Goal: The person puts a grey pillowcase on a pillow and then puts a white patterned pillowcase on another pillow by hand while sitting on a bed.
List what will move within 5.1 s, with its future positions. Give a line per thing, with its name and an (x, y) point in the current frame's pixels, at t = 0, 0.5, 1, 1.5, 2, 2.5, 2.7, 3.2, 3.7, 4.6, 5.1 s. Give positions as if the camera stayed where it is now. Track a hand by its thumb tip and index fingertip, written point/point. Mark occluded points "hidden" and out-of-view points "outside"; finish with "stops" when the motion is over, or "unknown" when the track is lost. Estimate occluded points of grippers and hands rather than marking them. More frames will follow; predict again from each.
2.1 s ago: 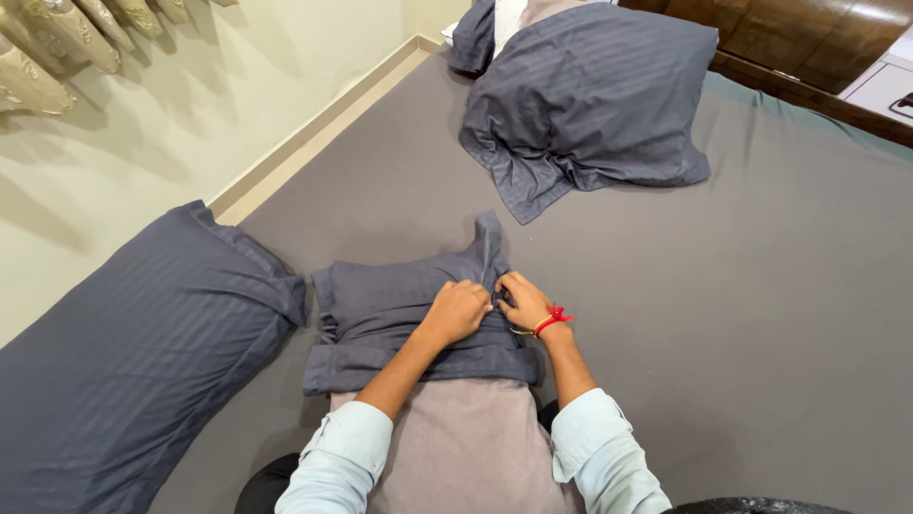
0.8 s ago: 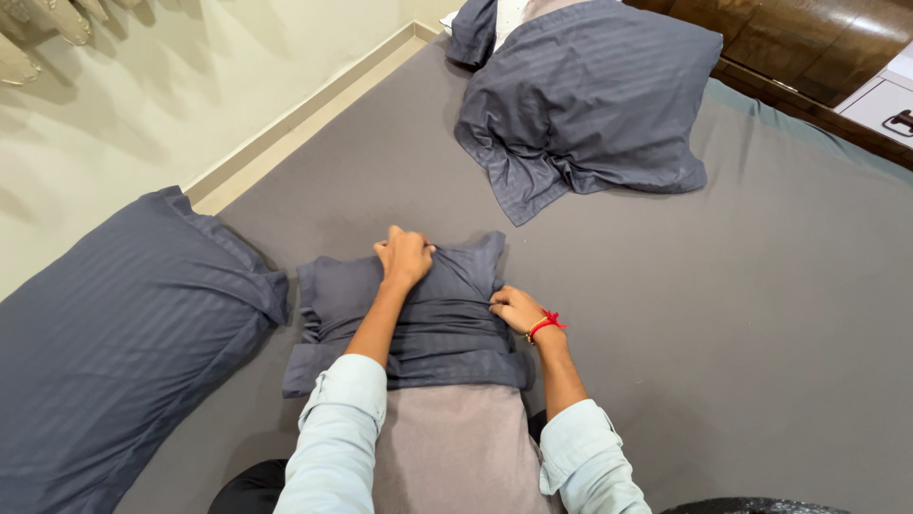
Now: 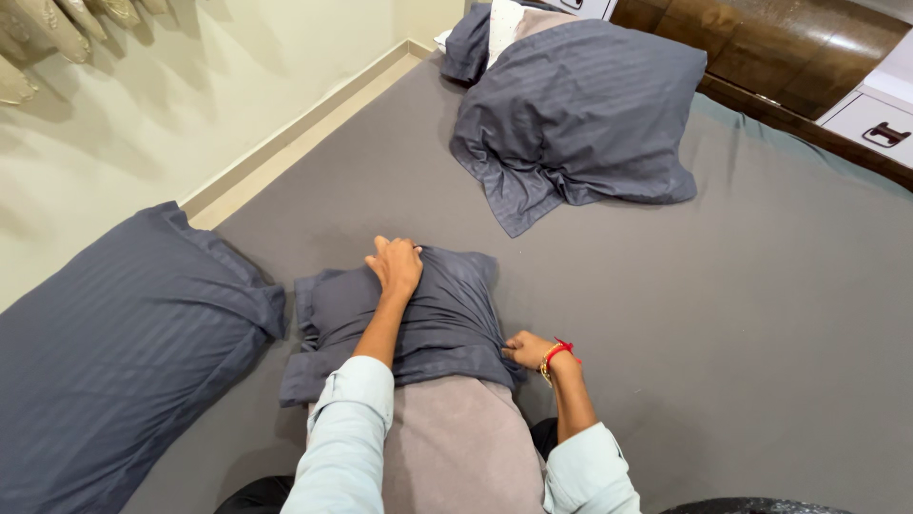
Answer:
grey striped pillowcase: (417, 321) (409, 319) (401, 324) (399, 327) (388, 326) (395, 314) (405, 318) (409, 326) (403, 327) (390, 328) (397, 332)
pinkish-beige pillow: (456, 443) (420, 451) (425, 473) (423, 471) (421, 470) (417, 466) (417, 466) (402, 482) (415, 477) (420, 470) (427, 466)
left hand: (416, 247)/(410, 251) (363, 335)/(356, 320) (343, 345)/(338, 332) (340, 348)/(336, 344) (328, 340)/(323, 334) (333, 318)/(320, 321) (353, 313)/(336, 319) (343, 299)/(338, 302) (333, 300)/(322, 303) (316, 349)/(317, 343) (361, 347)/(357, 345)
right hand: (502, 352)/(515, 360) (482, 322)/(482, 317) (481, 321)/(484, 318) (466, 309)/(471, 309) (441, 320)/(446, 309) (350, 370)/(356, 359) (326, 387)/(335, 352) (331, 388)/(329, 387) (375, 382)/(392, 375) (449, 346)/(461, 345) (454, 335)/(457, 329)

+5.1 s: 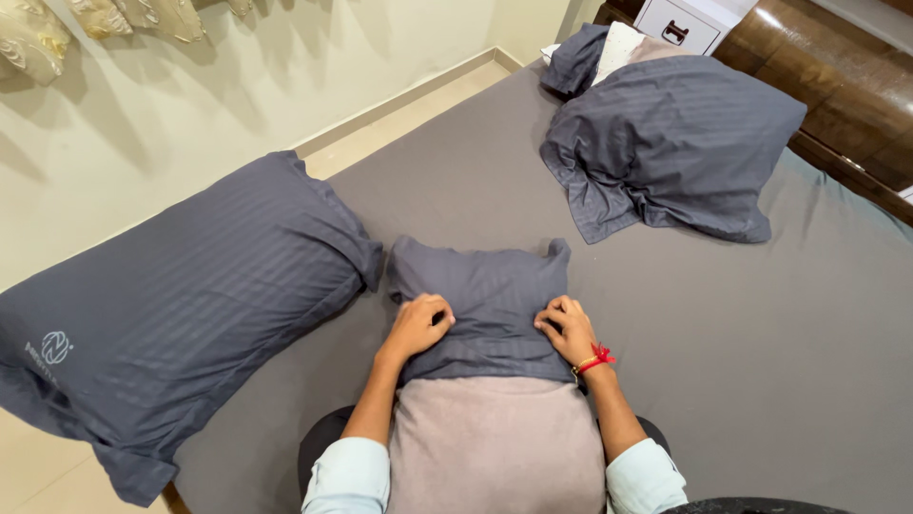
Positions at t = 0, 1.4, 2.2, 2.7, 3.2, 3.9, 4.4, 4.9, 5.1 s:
grey striped pillowcase: (485, 311) (497, 272) (483, 295) (485, 292) (486, 299) (481, 301) (481, 297) (491, 297) (498, 304)
pinkish-beige pillow: (495, 440) (497, 413) (487, 436) (467, 437) (465, 447) (471, 451) (487, 435) (498, 433) (507, 438)
left hand: (452, 317)/(447, 314) (435, 290)/(423, 267) (427, 327)/(426, 324) (423, 293)/(415, 300) (429, 291)/(412, 298) (427, 281)/(413, 277) (424, 282)/(410, 278) (437, 284)/(427, 258) (512, 273)/(504, 241)
right hand: (536, 325)/(539, 320) (559, 297)/(577, 277) (495, 349)/(499, 333) (420, 367)/(420, 325) (420, 367)/(413, 365) (426, 377)/(423, 376) (505, 351)/(513, 325) (549, 357)/(554, 335) (548, 357)/(552, 335)

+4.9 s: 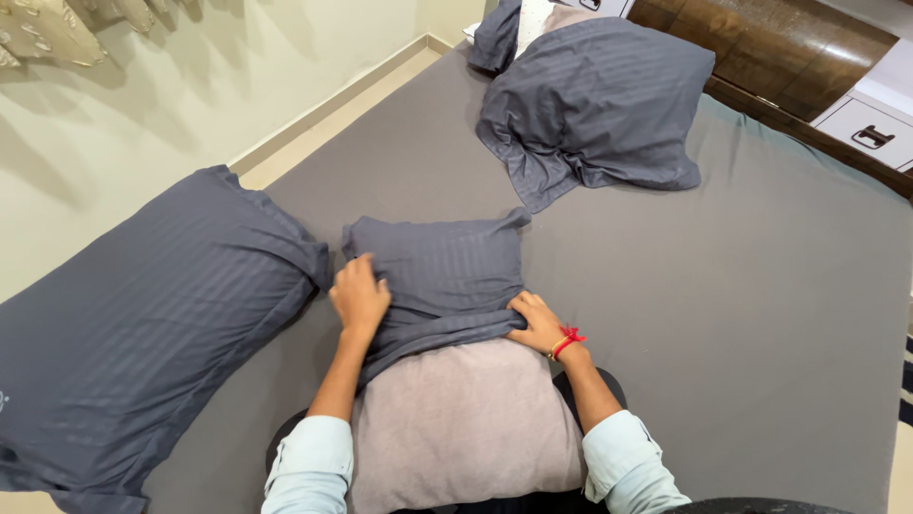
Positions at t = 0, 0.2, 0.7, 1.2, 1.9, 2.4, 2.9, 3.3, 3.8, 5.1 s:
grey striped pillowcase: (439, 286) (448, 290) (456, 279) (453, 262) (440, 256) (439, 263) (439, 248) (433, 247) (447, 257) (429, 265)
pinkish-beige pillow: (465, 417) (475, 419) (494, 401) (477, 393) (448, 383) (452, 398) (437, 384) (435, 387) (444, 393) (453, 388)
left hand: (384, 282)/(369, 257) (458, 258)/(444, 227) (459, 215)/(452, 214) (460, 226)/(446, 211) (389, 319)/(378, 311) (385, 311)/(381, 302) (392, 307)/(384, 321) (400, 322)/(391, 334) (389, 308)/(384, 299) (390, 307)/(389, 307)
right hand: (505, 334)/(507, 312) (505, 333)/(505, 312) (518, 321)/(520, 305) (516, 313)/(522, 295) (470, 316)/(468, 290) (416, 339)/(424, 333) (373, 283)/(385, 246) (372, 282)/(382, 242) (401, 270)/(406, 266) (490, 300)/(492, 285)

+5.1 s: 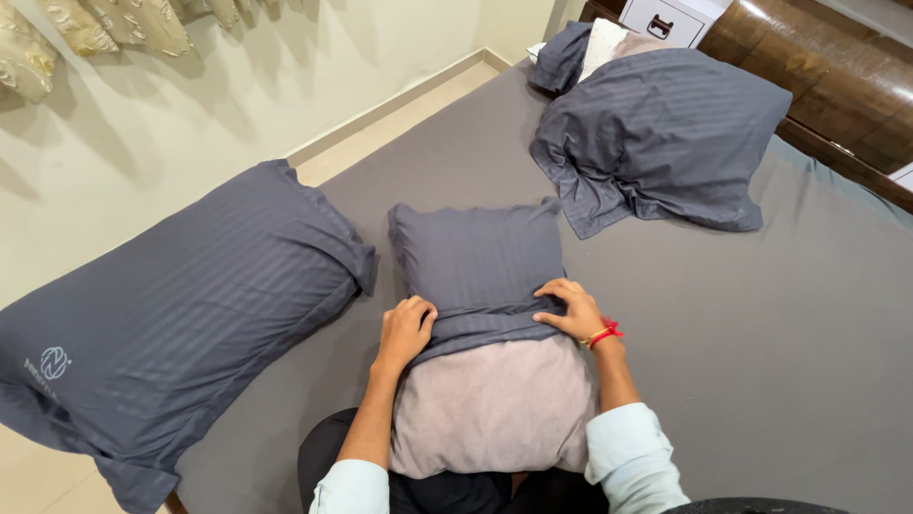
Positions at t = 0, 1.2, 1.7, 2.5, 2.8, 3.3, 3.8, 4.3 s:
left hand: (435, 313)/(433, 312) (422, 316)/(422, 315) (415, 322)/(416, 319) (434, 322)/(432, 320) (443, 321)/(441, 314) (454, 325)/(456, 318) (450, 328)/(447, 319) (433, 297)/(414, 294)
right hand: (536, 317)/(538, 303) (563, 311)/(563, 309) (568, 305)/(570, 306) (548, 317)/(549, 312) (544, 316)/(547, 317) (528, 319)/(530, 315) (485, 350)/(492, 325) (444, 349)/(453, 318)

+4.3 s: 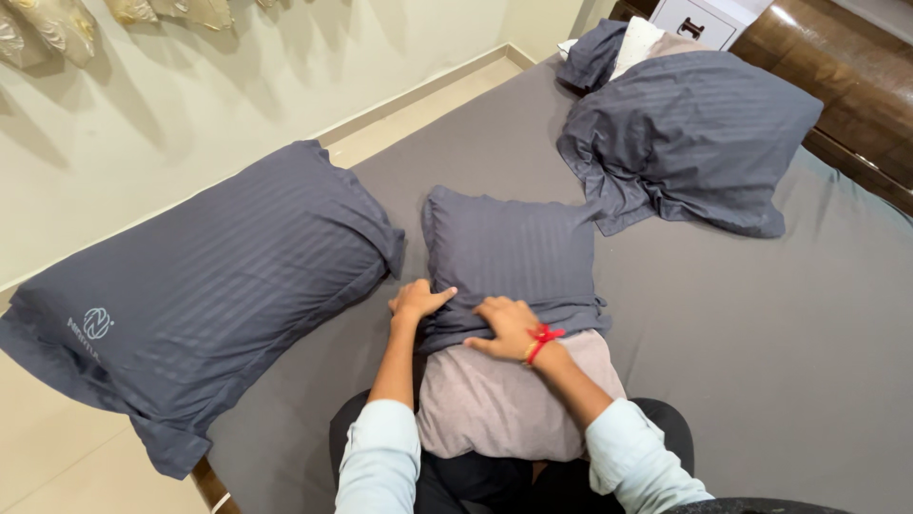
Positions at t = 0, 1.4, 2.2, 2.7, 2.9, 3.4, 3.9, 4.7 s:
grey striped pillowcase: (512, 267) (521, 268) (502, 273) (509, 262) (498, 240) (513, 181) (483, 224) (484, 230)
pinkish-beige pillow: (502, 400) (517, 396) (535, 408) (528, 394) (521, 374) (470, 325) (516, 347) (518, 357)
left hand: (453, 292)/(433, 288) (451, 274)/(437, 274) (567, 287)/(569, 281) (603, 314)/(578, 270) (555, 288)/(529, 229) (478, 228)/(478, 219) (441, 308)/(438, 301) (463, 294)/(463, 291)
right hand: (467, 344)/(476, 314) (563, 347)/(568, 329) (574, 346)/(580, 338) (607, 312)/(585, 285) (590, 301)/(565, 257) (537, 292)/(508, 285) (564, 264)/(573, 246) (559, 285)/(565, 279)

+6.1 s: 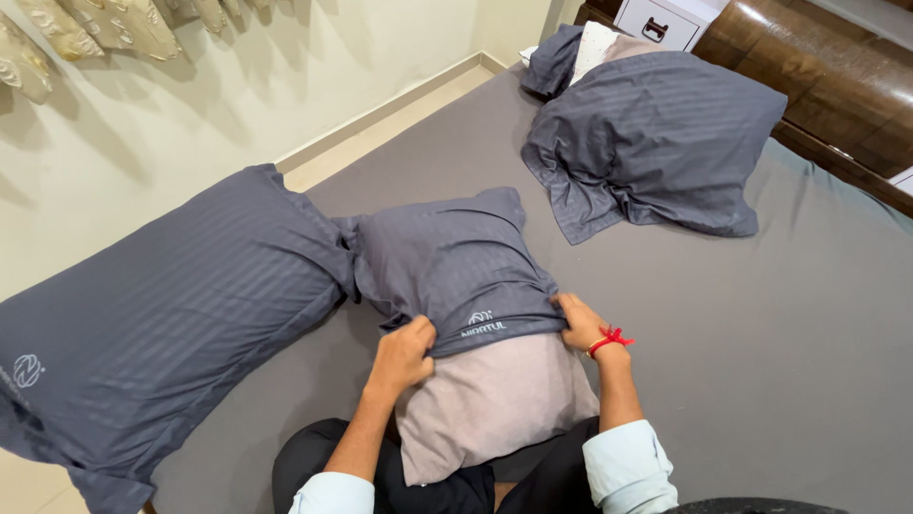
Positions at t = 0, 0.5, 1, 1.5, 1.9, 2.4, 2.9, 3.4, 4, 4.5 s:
grey striped pillowcase: (456, 271) (451, 278) (447, 280) (442, 284) (443, 281) (439, 281) (438, 282) (449, 280) (444, 288) (458, 266)
pinkish-beige pillow: (492, 397) (481, 409) (477, 411) (475, 416) (477, 418) (474, 416) (472, 421) (479, 420) (478, 420) (475, 401)
left hand: (427, 353)/(427, 341) (425, 312)/(414, 291) (416, 305)/(414, 303) (408, 298)/(407, 297) (441, 308)/(436, 303) (442, 309)/(438, 305) (421, 291)/(421, 289) (444, 306)/(444, 308) (420, 294)/(419, 290) (422, 274)/(402, 229)
right hand: (568, 330)/(553, 301) (508, 300)/(506, 287) (489, 291)/(493, 286) (487, 288)/(493, 291) (470, 304)/(477, 292) (465, 295)/(467, 296) (456, 306)/(461, 293) (466, 295)/(470, 297) (484, 307)/(489, 305) (507, 304)/(510, 299)

